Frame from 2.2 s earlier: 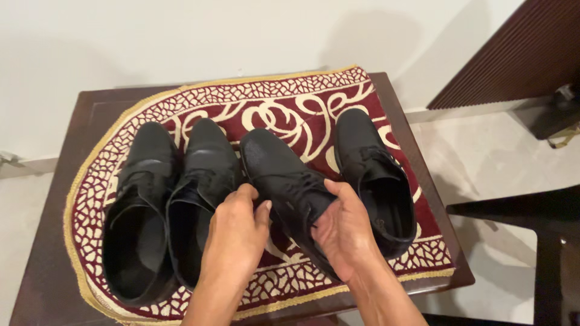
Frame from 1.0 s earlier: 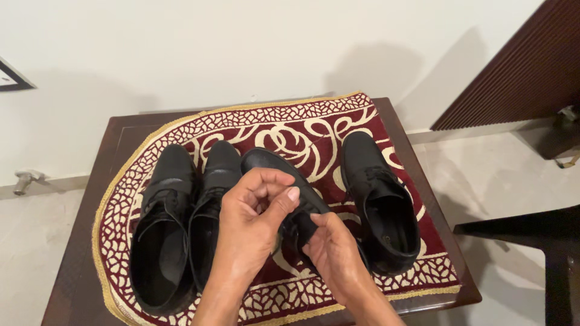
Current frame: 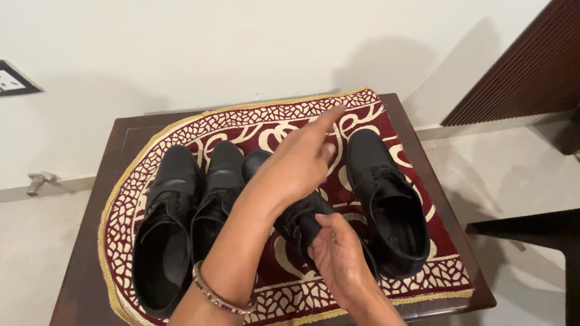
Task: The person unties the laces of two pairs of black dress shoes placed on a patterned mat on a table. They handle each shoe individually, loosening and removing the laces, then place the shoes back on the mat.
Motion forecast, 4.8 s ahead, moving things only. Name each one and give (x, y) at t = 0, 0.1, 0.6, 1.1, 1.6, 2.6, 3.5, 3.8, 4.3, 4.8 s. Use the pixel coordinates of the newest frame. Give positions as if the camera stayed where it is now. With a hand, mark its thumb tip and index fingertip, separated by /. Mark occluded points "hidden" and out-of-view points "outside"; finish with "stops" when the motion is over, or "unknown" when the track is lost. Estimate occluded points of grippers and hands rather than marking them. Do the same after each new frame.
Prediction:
black lace-up dress shoe: (304, 216) (304, 213) (301, 206) (304, 201) (301, 223) (298, 223) (299, 191) stops
black shoelace: (297, 216) (297, 216) (304, 204) (310, 202) (304, 210) (288, 221) (301, 197) (296, 200) (305, 193) (304, 195)
left hand: (333, 141)/(344, 100) (312, 151)/(312, 111) (303, 218)/(293, 210) (306, 226)/(303, 223) (304, 223)/(300, 220) (274, 192)/(279, 207) (292, 199)/(292, 197) (285, 193)/(281, 178) (295, 209)/(294, 205) (296, 200)/(293, 205)
right hand: (320, 212)/(319, 228) (323, 221)/(317, 230) (336, 203)/(311, 205) (344, 205)/(312, 204) (331, 209)/(299, 206) (323, 211)/(301, 212) (308, 220)/(312, 210) (306, 218)/(311, 212) (317, 211)/(321, 206) (311, 215)/(312, 207)

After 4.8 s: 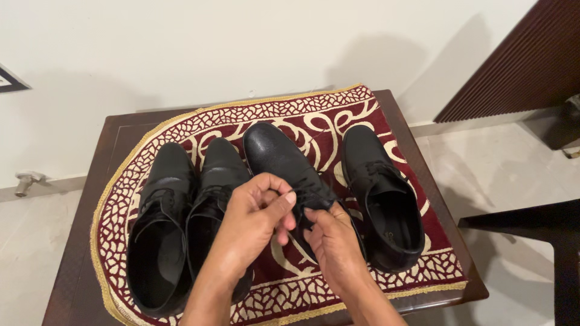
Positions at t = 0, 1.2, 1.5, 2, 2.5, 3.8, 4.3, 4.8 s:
black shoelace: (303, 190) (299, 189) (298, 189) (298, 192) (294, 197) (282, 200) (295, 194) (292, 196)
left hand: (295, 195)/(292, 200) (287, 208)/(284, 209) (291, 211)/(286, 209) (281, 206)/(285, 214) (270, 183)/(261, 174) (255, 176)/(257, 189) (245, 181)/(243, 193) (276, 190)/(279, 152)
right hand: (309, 210)/(310, 202) (315, 208)/(315, 199) (314, 208)/(314, 200) (313, 207)/(313, 198) (317, 207)/(317, 199) (302, 212)/(303, 203) (319, 201)/(317, 189) (307, 210)/(309, 199)

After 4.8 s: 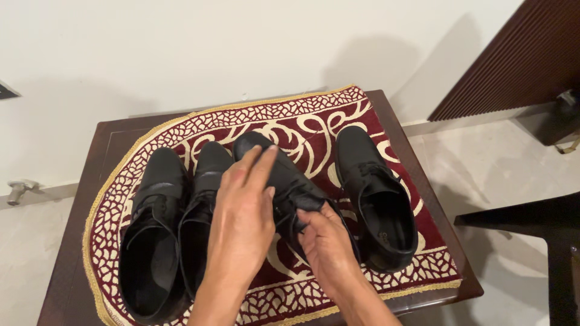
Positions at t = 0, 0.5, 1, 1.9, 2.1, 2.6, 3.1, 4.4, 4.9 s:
black lace-up dress shoe: (290, 192) (294, 191) (293, 206) (291, 210) (298, 222) (297, 228) stops
black shoelace: (286, 197) (296, 189) (293, 201) (296, 198) (294, 202) (286, 202) stops
left hand: (269, 192)/(271, 153) (285, 191)/(278, 189) (271, 187)/(263, 177) (302, 230)/(286, 202) (288, 222)/(281, 202) (279, 215)/(280, 209) (282, 214)/(281, 212) stops
right hand: (302, 211)/(304, 199) (308, 208)/(309, 200) (313, 209)/(313, 203) (309, 207)/(311, 208) (309, 214)/(302, 215) (295, 211)/(293, 195) (295, 210)/(294, 202) (293, 213)/(292, 204) (290, 216)/(292, 210)

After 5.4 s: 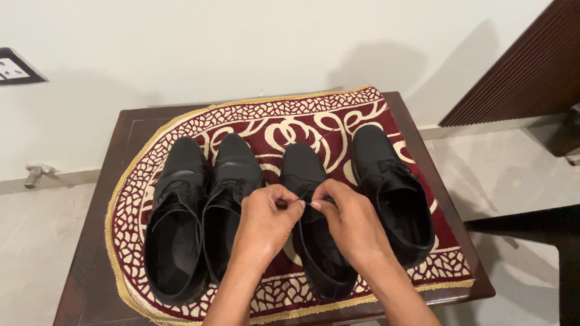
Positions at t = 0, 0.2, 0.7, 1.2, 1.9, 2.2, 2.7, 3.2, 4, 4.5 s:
black shoelace: (306, 198) (305, 198) (315, 189) (304, 193) (322, 201) (306, 195) (321, 181) (316, 193) (324, 200) (331, 190)
left hand: (301, 203)/(297, 208) (299, 203)/(296, 204) (306, 208)/(293, 191) (310, 204)/(309, 189) (321, 223)/(319, 214) (287, 197)/(287, 191) (312, 208)/(309, 195) (309, 211)/(303, 196) (317, 212)/(313, 206) (322, 200)/(319, 193)
right hand: (317, 203)/(322, 199) (309, 210)/(310, 203) (359, 166)/(354, 167) (319, 196)/(311, 187) (333, 192)/(334, 195) (323, 196)/(326, 194) (350, 171)/(346, 159) (382, 163)/(378, 145) (336, 203)/(342, 201) (344, 192)/(337, 198)

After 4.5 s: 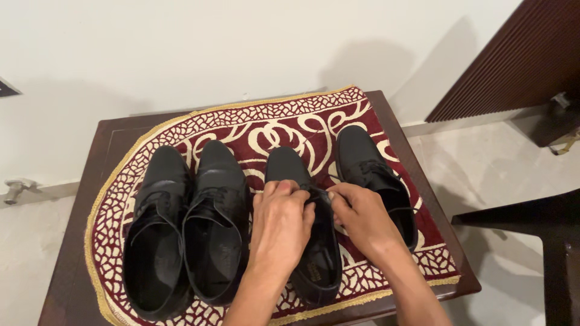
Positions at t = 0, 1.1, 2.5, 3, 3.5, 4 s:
black shoelace: (319, 194) (310, 199) (316, 196) (312, 196) (290, 209) (325, 201)
left hand: (311, 205)/(307, 197) (300, 190)/(302, 200) (317, 203)/(306, 197) (301, 194)/(301, 195) (227, 163)/(234, 171) (322, 195)/(324, 204)
right hand: (333, 195)/(327, 201) (328, 196)/(322, 203) (321, 197)/(320, 195) (325, 197)/(321, 201) (329, 193)/(325, 198) (319, 209)/(319, 195)

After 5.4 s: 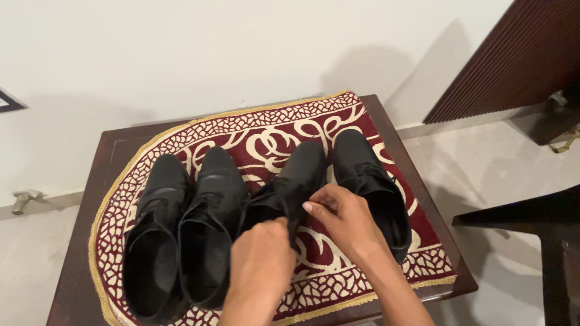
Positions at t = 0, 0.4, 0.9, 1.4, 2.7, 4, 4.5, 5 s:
black lace-up dress shoe: (285, 197) (287, 216) (287, 222) (297, 207) (321, 246) stops
black shoelace: (288, 192) (288, 192) (289, 214) (297, 196) (316, 227) (316, 221) (315, 239) (314, 220)
black lace-up dress shoe: (372, 192) (372, 192) (372, 192) (373, 198) (384, 187) stops
left hand: (279, 244)/(284, 233) (284, 264)/(290, 257) (303, 220)/(287, 239) (303, 212)/(300, 228) (304, 237)/(313, 230) (290, 212)/(288, 213) (276, 192)/(283, 193) (283, 200)/(269, 179)
right hand: (306, 205)/(314, 203) (310, 201)/(317, 201) (311, 214)/(312, 205) (394, 215)/(416, 200) (326, 213)/(328, 213) (374, 199)/(370, 187) (404, 191)/(402, 166) (320, 224)/(337, 230)

